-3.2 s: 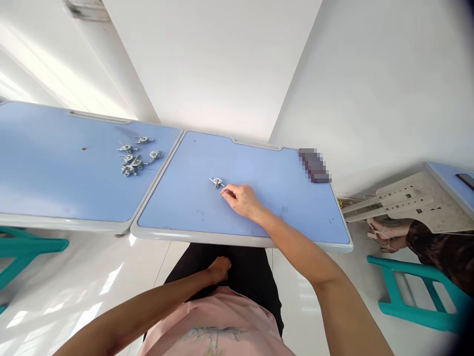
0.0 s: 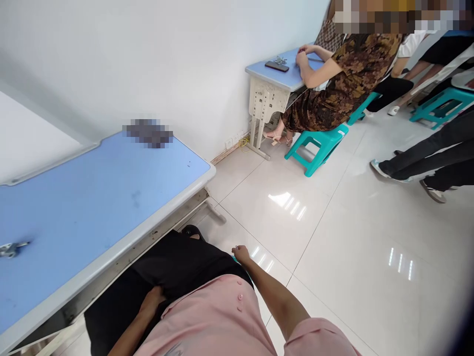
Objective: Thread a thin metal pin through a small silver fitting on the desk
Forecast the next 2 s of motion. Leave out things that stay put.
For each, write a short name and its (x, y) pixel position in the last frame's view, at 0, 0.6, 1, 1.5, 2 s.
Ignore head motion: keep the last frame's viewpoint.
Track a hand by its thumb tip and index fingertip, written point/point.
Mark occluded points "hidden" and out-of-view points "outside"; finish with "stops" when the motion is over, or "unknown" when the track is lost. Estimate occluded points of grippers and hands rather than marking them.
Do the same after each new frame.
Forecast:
left hand: (154, 289)/(150, 290) (120, 289)/(124, 281) (81, 325)/(82, 308) (141, 348)/(144, 336) (154, 343)/(157, 329)
right hand: (211, 246)/(214, 246) (197, 225)/(198, 225) (116, 240)/(129, 236) outside outside

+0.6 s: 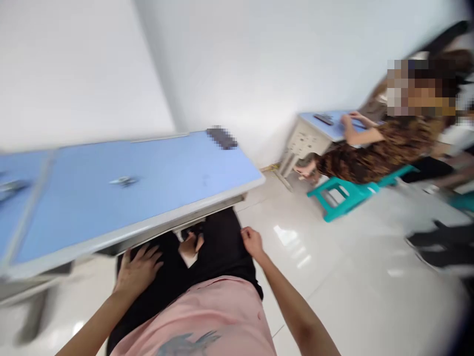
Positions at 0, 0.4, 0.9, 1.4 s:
left hand: (135, 262)/(139, 256) (100, 279)/(103, 264) (124, 335)/(127, 326) (135, 338)/(140, 325)
right hand: (219, 230)/(218, 231) (180, 210)/(183, 213) (68, 169)/(77, 161) (76, 187)/(86, 181)

